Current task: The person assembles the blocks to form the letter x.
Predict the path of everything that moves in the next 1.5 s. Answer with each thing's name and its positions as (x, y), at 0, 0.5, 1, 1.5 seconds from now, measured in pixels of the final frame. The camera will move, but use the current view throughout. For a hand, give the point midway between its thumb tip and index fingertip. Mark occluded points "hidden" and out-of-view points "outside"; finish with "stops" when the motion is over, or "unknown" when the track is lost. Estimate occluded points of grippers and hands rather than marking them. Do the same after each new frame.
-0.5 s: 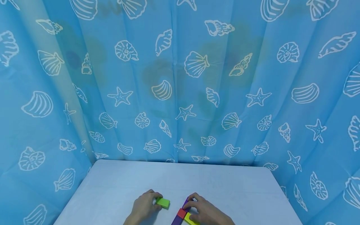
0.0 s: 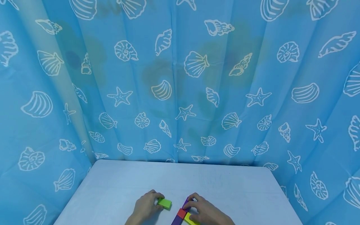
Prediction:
green rectangular block: (165, 204) (167, 204) (169, 205) (173, 207)
left hand: (167, 200) (169, 200) (171, 201) (175, 202)

